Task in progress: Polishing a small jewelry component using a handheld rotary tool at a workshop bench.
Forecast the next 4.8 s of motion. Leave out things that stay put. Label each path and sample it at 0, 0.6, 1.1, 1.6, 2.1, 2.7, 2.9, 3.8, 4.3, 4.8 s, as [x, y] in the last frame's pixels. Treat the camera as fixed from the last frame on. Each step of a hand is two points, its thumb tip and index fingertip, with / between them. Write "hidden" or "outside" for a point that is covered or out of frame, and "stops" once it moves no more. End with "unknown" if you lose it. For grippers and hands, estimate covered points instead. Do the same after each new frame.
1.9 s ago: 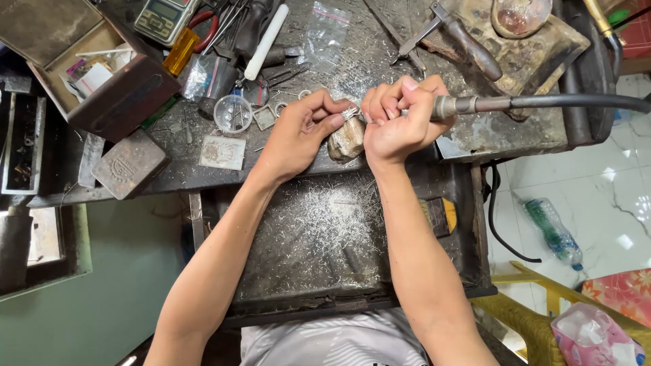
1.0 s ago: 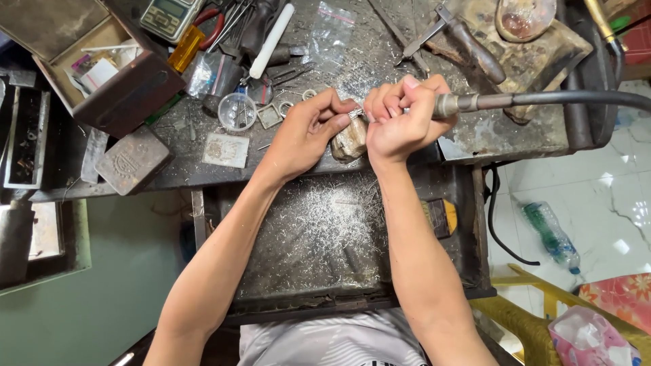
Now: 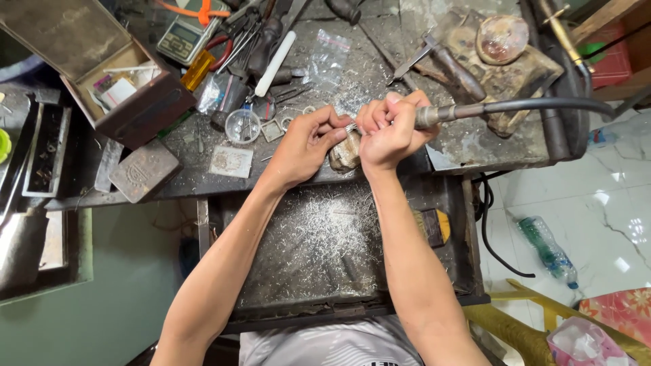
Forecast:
silver flex-shaft rotary handpiece: [420, 118] [417, 127] [421, 124] [413, 123] [420, 126] [433, 121] [430, 121] [425, 116] [426, 113] [433, 115]
right hand: [391, 93]/[395, 119] [388, 103]/[390, 127] [393, 99]/[395, 124] [383, 99]/[388, 123] [392, 101]/[394, 126] [404, 97]/[406, 121] [403, 96]/[405, 121] [396, 93]/[401, 118] [396, 92]/[399, 115] [405, 92]/[406, 118]

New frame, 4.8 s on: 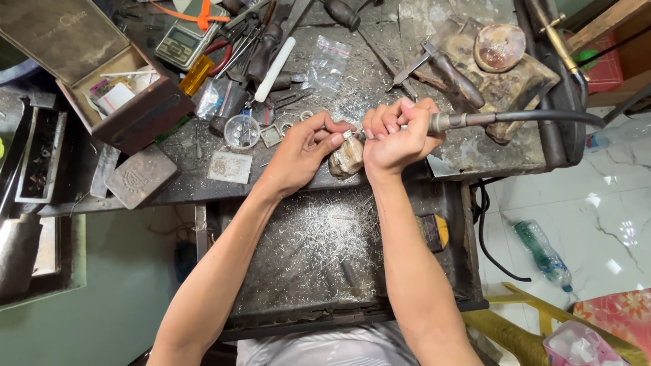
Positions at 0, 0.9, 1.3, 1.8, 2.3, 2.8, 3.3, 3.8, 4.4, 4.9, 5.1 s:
silver flex-shaft rotary handpiece: [431, 123] [427, 122] [426, 123] [423, 120] [422, 124] [424, 121] [422, 120] [428, 125] [415, 121] [425, 124] [421, 121]
right hand: [404, 101]/[405, 126] [399, 99]/[401, 123] [397, 101]/[400, 125] [393, 98]/[397, 124] [391, 100]/[395, 126] [395, 97]/[398, 123] [391, 97]/[394, 123] [398, 102]/[401, 127] [381, 101]/[390, 126] [397, 101]/[399, 127] [390, 98]/[395, 123]

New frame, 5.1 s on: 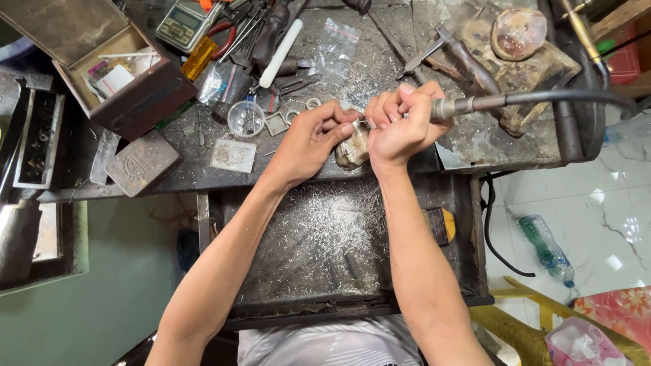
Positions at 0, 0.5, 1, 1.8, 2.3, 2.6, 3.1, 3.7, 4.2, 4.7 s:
left hand: [354, 125]/[351, 128] [355, 126]/[351, 126] [354, 124]/[350, 124] [354, 124]/[353, 127] [354, 125]/[351, 127] [353, 128]/[340, 131] [349, 119]/[360, 114] [347, 118]/[357, 108] [353, 127]/[355, 123] [356, 129]/[347, 133]

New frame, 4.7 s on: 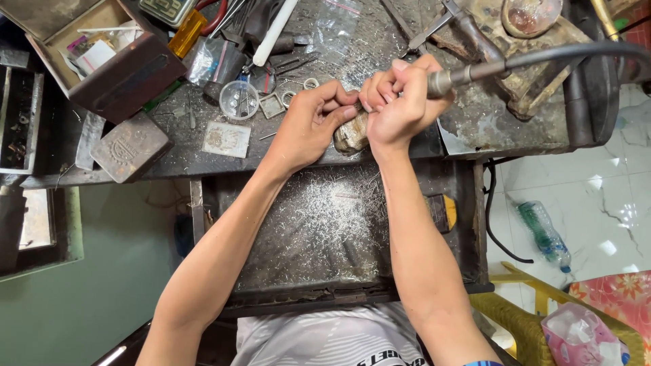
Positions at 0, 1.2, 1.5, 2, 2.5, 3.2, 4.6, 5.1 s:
silver flex-shaft rotary handpiece: [431, 85] [436, 87] [463, 89] [491, 79] [491, 61] [490, 96] [483, 98] [484, 97]
wide patterned silver ring: [359, 106] [359, 104] [359, 104] [351, 103] [347, 110] [297, 65] hidden [320, 84]
left hand: [356, 111]/[347, 114] [356, 109]/[344, 113] [354, 110]/[345, 110] [351, 113]/[346, 86] [353, 120]/[338, 91] [294, 72]/[311, 58] [325, 107]/[323, 95] [305, 89]/[319, 56]
right hand: [396, 68]/[406, 90] [402, 65]/[412, 89] [435, 65]/[434, 95] [515, 45]/[502, 68] [512, 35]/[505, 42] [511, 67]/[499, 72] [500, 68]/[493, 76] [503, 72]/[491, 81]

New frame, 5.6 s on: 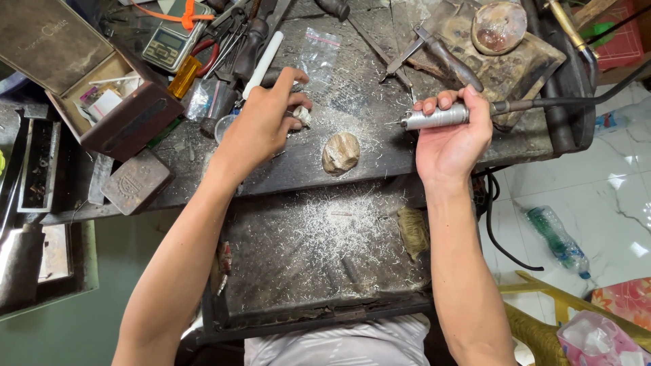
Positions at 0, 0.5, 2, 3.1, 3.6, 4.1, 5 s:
silver flex-shaft rotary handpiece: [455, 115] [455, 115] [457, 115] [436, 117] [426, 103] [423, 109] [416, 110]
wide patterned silver ring: hidden hidden [272, 126] [341, 127] stops
left hand: [284, 116]/[306, 89] [294, 127]/[303, 93] [277, 136]/[284, 139] [336, 126]/[346, 116] [334, 135]/[343, 120] [333, 137]/[339, 128] [332, 134]/[332, 137]
right hand: [468, 91]/[460, 99] [467, 89]/[462, 94] [467, 88]/[461, 95] [465, 86]/[441, 96] [427, 65]/[405, 102] [421, 68]/[404, 104] [391, 85]/[394, 113]

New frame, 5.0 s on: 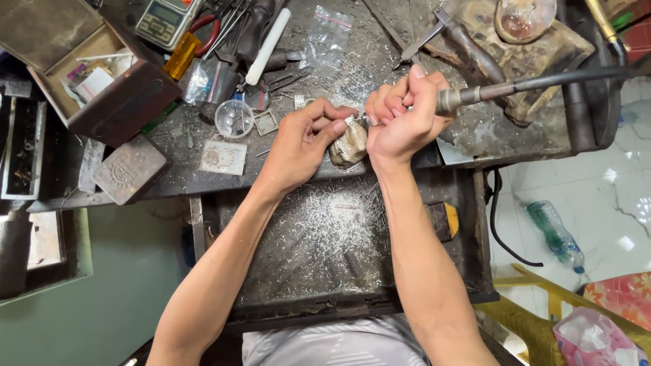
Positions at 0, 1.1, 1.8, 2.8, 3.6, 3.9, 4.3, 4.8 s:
right hand: [412, 73]/[414, 104] [407, 74]/[414, 104] [406, 78]/[413, 108] [394, 82]/[408, 109] [401, 77]/[413, 104] [399, 79]/[409, 106] [404, 80]/[412, 109] [407, 82]/[415, 110]

